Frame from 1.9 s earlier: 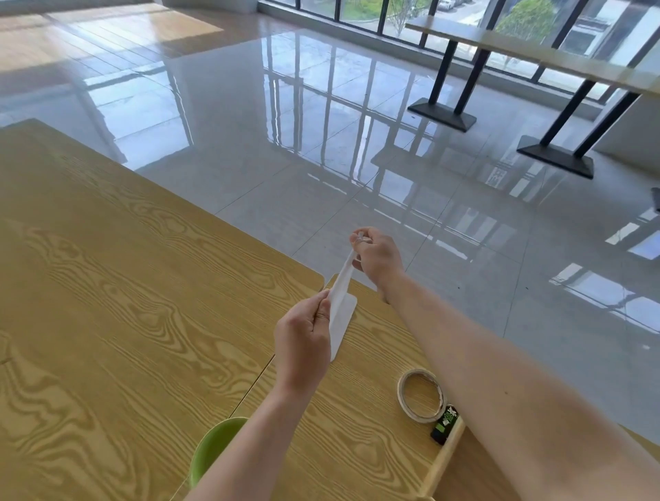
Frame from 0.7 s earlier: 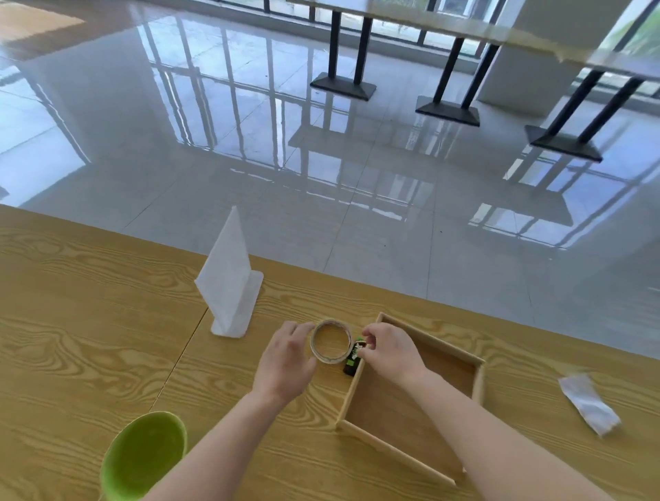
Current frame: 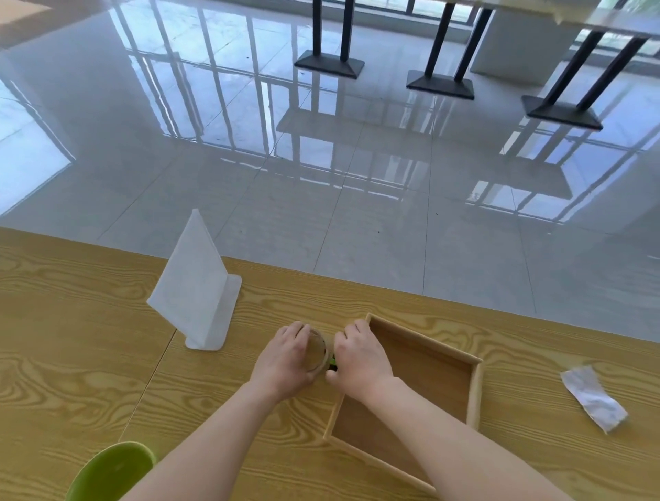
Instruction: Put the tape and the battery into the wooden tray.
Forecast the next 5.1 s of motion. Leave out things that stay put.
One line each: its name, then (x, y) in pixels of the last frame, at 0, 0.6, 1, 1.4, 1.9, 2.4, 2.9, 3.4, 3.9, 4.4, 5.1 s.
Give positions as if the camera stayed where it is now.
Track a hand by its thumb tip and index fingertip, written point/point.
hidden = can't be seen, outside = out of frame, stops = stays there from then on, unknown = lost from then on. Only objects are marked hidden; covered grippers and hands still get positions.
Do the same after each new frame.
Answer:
roll of tape: (312, 351) (337, 355) (387, 369) (402, 377) (398, 364) (399, 358) (278, 305) stops
black and green battery: (333, 362) (367, 362) (370, 357) (373, 352) (372, 344) (371, 342) (250, 301) stops
wooden tray: (406, 401) (406, 401) (406, 401) (406, 401) (406, 401) (406, 401) (397, 396) (374, 386) (339, 363) (307, 340) (296, 333)
left hand: (324, 364)/(312, 322) (344, 379)/(331, 323) (392, 393)/(389, 338) (368, 384)/(372, 362) (367, 374)/(366, 358) (373, 370)/(375, 337) (349, 371)/(350, 349) (322, 375)/(323, 357) (279, 360)/(277, 339) (244, 336)/(241, 320) (185, 328)/(185, 338)
right hand: (330, 367)/(342, 349) (360, 377)/(370, 334) (397, 378)/(399, 365) (415, 378)/(425, 368) (395, 387)/(419, 355) (398, 380)/(427, 348) (467, 407)/(481, 391) (441, 396)/(449, 384) (395, 361)/(402, 354) (356, 336)/(364, 327) (340, 332)/(350, 319)

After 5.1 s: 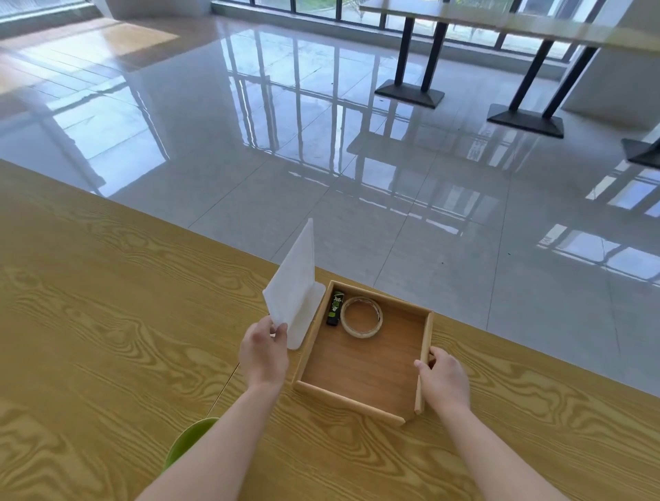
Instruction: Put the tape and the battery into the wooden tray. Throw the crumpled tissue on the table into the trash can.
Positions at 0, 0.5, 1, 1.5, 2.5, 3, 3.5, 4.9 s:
wooden tray: (366, 350) (366, 351) (362, 352) (362, 351) (352, 342) (352, 342) (352, 342) hidden
left hand: (279, 324)/(277, 332) (300, 360)/(295, 349) (290, 361)/(290, 348) (299, 364)/(294, 346) (428, 426)/(435, 366) outside outside outside
right hand: (419, 358)/(429, 348) (415, 362)/(427, 352) (411, 363)/(422, 354) (410, 361)/(426, 352) (479, 459)/(522, 424) outside outside outside

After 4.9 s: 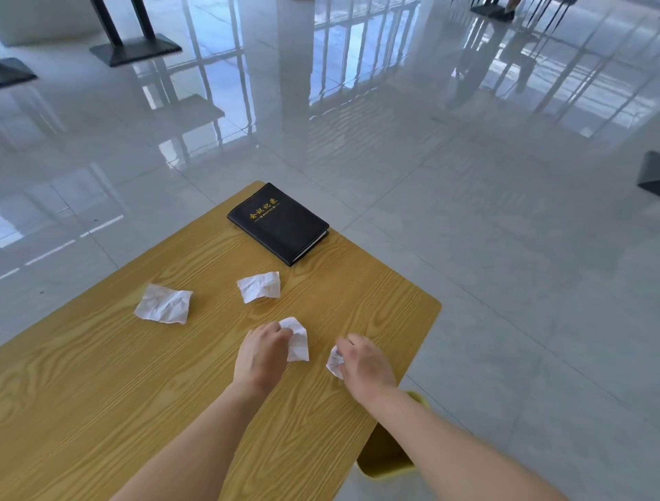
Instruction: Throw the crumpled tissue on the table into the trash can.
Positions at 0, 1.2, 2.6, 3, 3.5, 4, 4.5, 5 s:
crumpled white tissue: (294, 339) (402, 363) (389, 445) (375, 446) (374, 441) (383, 431) stops
crumpled white tissue: (337, 362) (437, 378) (433, 456) (404, 448) (397, 439) (397, 418) stops
left hand: (276, 352)/(282, 354) (404, 385)/(414, 387) (400, 441)/(402, 442) (387, 441)/(389, 440) (386, 438)/(386, 429) (391, 438)/(387, 414) (431, 445)/(422, 414) (461, 445)/(445, 403)
right hand: (347, 363)/(338, 352) (468, 388)/(463, 378) (454, 452)/(457, 455) (421, 441)/(421, 438) (413, 437)/(413, 426) (416, 432)/(420, 417) (449, 443)/(452, 422) (488, 427)/(485, 396)

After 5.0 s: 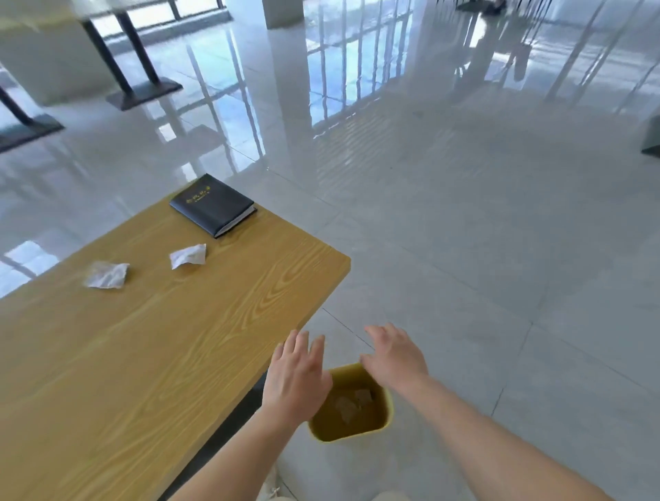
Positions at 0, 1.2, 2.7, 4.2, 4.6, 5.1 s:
crumpled white tissue: (106, 275) (106, 275) (117, 273) (105, 297) (187, 298) (307, 350)
crumpled white tissue: (188, 256) (188, 256) (171, 267) (175, 283) (243, 288) (354, 333)
left hand: (328, 364)/(320, 332) (65, 307)/(47, 279) (107, 279)/(110, 274) (88, 299)/(97, 308) (175, 298)/(179, 307) (303, 352)/(308, 356)
right hand: (360, 351)/(366, 328) (132, 281)/(145, 259) (176, 265)/(168, 260) (175, 270)/(166, 262) (251, 279)/(239, 269) (367, 325)/(352, 315)

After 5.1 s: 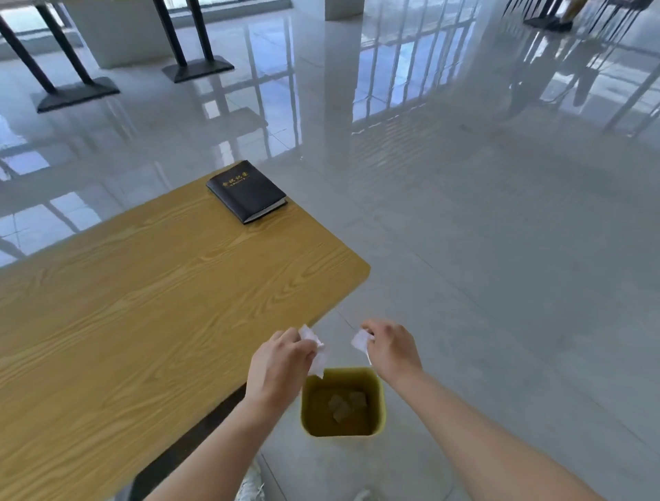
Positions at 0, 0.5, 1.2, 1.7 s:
crumpled white tissue: (315, 350) (331, 402) (331, 410) (329, 390)
crumpled white tissue: (362, 341) (370, 398) (358, 407) (356, 397)
left hand: (310, 351)/(315, 356) (327, 403)/(328, 400) (327, 416)/(328, 408) (330, 407)/(332, 404)
right hand: (376, 336)/(363, 323) (375, 391)/(368, 380) (364, 405)/(361, 398) (363, 404)/(361, 396)

